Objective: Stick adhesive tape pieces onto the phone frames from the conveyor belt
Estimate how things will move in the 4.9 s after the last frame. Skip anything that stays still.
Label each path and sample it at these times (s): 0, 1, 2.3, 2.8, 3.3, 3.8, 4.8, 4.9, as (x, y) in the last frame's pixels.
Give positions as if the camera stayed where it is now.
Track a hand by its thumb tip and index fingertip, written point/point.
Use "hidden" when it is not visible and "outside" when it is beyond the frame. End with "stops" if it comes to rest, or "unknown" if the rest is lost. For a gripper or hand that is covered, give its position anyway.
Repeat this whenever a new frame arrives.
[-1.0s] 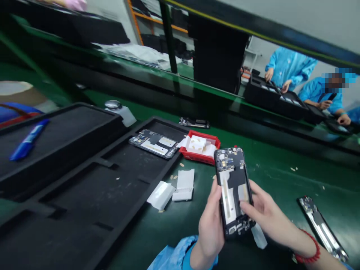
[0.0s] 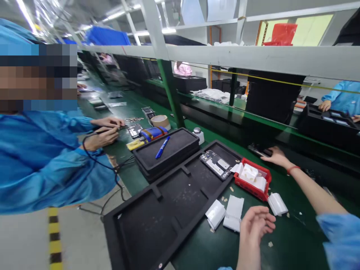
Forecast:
black phone frame: (322, 186) (336, 201) stops
black phone frame: (260, 151) (283, 223) (280, 244) (278, 237) (279, 238) (280, 237) (279, 235) (288, 234)
left hand: (264, 215)/(266, 209) (268, 230)/(269, 228) (263, 225)/(253, 211) (265, 231)/(257, 212) (266, 228)/(259, 212) (271, 227)/(261, 211) (271, 222)/(258, 206) (280, 226)/(266, 201)
right hand: (264, 152)/(266, 149) (273, 228)/(271, 229) (283, 192)/(278, 190) (277, 229)/(281, 237) (278, 227)/(281, 235) (278, 226)/(282, 233) (278, 220)/(288, 231) (277, 212)/(288, 221)

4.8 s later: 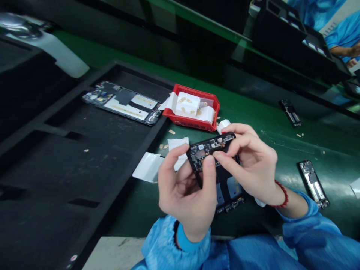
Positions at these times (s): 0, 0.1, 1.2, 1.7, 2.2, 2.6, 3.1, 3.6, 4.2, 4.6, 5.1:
black phone frame: (217, 173) (226, 166) (243, 175) (243, 196) (243, 187) (237, 173) (236, 169) (235, 168) (221, 166) (212, 166) (214, 169)
small white tape backing sheet: (260, 202) (260, 202) (260, 176) (261, 177) (257, 172) (277, 189) (258, 191) (257, 188) (241, 172) (218, 111) (224, 113)
left hand: (211, 157)/(188, 146) (220, 160)/(202, 135) (256, 180)/(251, 169) (258, 185)/(254, 183) (254, 177)/(247, 181) (247, 167)/(247, 160) (248, 176)/(250, 177) (248, 174)/(249, 175) (233, 163)/(231, 162) (208, 152)/(203, 140) (213, 161)/(217, 149)
right hand: (218, 152)/(229, 160) (217, 144)/(230, 150) (262, 177)/(264, 184) (264, 174)/(267, 176) (266, 185)/(261, 181) (279, 176)/(277, 180) (267, 179)/(267, 175) (265, 180)/(262, 183) (266, 164)/(266, 142) (219, 117)/(229, 80) (236, 158)/(239, 157)

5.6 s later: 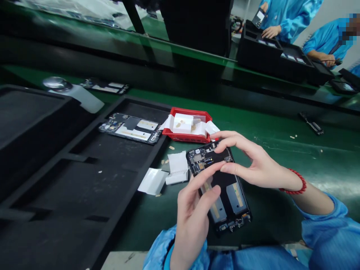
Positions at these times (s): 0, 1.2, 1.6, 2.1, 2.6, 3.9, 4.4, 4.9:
black phone frame: (219, 186) (211, 183) (212, 182) (206, 178) (204, 178) (222, 187) (216, 175) (216, 172)
left hand: (217, 180)/(218, 167) (218, 184)/(223, 180) (224, 183)/(226, 183) (219, 176)/(223, 178) (218, 176)/(221, 177) (211, 168)/(224, 160) unknown
right hand: (220, 168)/(214, 157) (232, 179)/(234, 189) (233, 181)/(236, 193) (228, 187)/(229, 181) (226, 190)/(229, 184) (221, 177)/(226, 182) (223, 190)/(232, 193) (221, 190)/(231, 194)

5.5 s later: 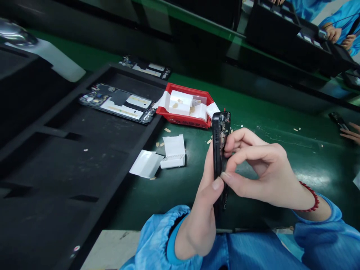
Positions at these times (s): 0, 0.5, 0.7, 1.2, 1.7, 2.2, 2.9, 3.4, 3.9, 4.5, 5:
black phone frame: (221, 163) (211, 161) (206, 161) (208, 163) (215, 167) (270, 116) (282, 105) stops
long folded white tape strip: hidden (224, 127) (224, 127) (224, 127) (224, 127) (224, 127) (236, 127) (251, 164) (259, 169) (249, 185) (317, 207)
left hand: (219, 168)/(226, 137) (201, 172)/(213, 144) (205, 177)/(211, 146) (194, 167)/(207, 139) (206, 166)/(221, 151) (232, 163)/(236, 145) (227, 159)/(235, 154) (235, 163)/(239, 160) (231, 168)/(229, 180) (244, 172)/(231, 176) (237, 154)/(228, 156)
right hand: (220, 176)/(228, 183) (217, 182)/(216, 187) (211, 183)/(212, 189) (226, 171)/(216, 179) (230, 169)/(224, 165) (267, 127)/(264, 126) (239, 127)/(231, 122) (245, 156)/(242, 161) (281, 155)/(273, 157) (255, 180)/(247, 166) (302, 191)/(300, 199)

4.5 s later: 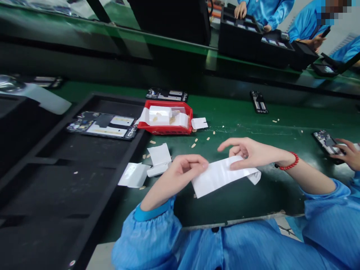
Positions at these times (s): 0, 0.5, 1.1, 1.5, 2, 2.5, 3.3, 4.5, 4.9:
black phone frame: (167, 94) (167, 94) (167, 94) (167, 94) (167, 94) (167, 94) (167, 94) (209, 131) (211, 137)
long folded white tape strip: (224, 175) (272, 179) (230, 153) (227, 156) (242, 166) (224, 183) (176, 118) (168, 119) (168, 119)
curled white tape strip piece: hidden (195, 164) (197, 147) stops
left hand: (215, 163)/(208, 170) (211, 150)/(207, 154) (229, 153)/(222, 154) (226, 150)/(220, 155) (229, 157)/(227, 147) (238, 161)/(229, 175) (161, 101)/(151, 89) (201, 133)/(199, 129) (203, 145)/(204, 146)
right hand: (229, 169)/(223, 160) (260, 168)/(262, 176) (230, 136)/(231, 134) (230, 168)/(230, 151) (235, 163)/(227, 150) (238, 167)/(236, 173) (234, 152)/(232, 153) (222, 159)/(227, 131) (208, 137)/(209, 140)

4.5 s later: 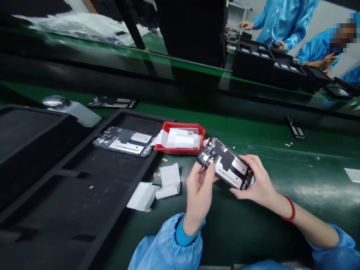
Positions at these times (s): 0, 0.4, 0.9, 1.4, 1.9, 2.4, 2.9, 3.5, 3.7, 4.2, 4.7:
black phone frame: (225, 164) (229, 175) (226, 176) (224, 182) (214, 191) (197, 192) (191, 185) (193, 182) stops
left hand: (215, 162)/(212, 155) (216, 175)/(217, 176) (214, 180)/(219, 175) (207, 178)/(214, 175) (213, 178)/(215, 169) (196, 177)/(184, 160) (194, 180)/(184, 164) (193, 182)/(178, 169) (196, 180)/(181, 165) (201, 177)/(185, 165) (197, 176)/(181, 163)
right hand: (232, 187)/(240, 157) (222, 168)/(223, 170) (220, 171)/(219, 172) (235, 159)/(236, 166) (190, 127)/(186, 132) (215, 177)/(217, 180) (208, 181)/(208, 186) (207, 179)/(206, 187) (207, 178)/(207, 188) (207, 180)/(207, 187) (207, 180)/(205, 178)

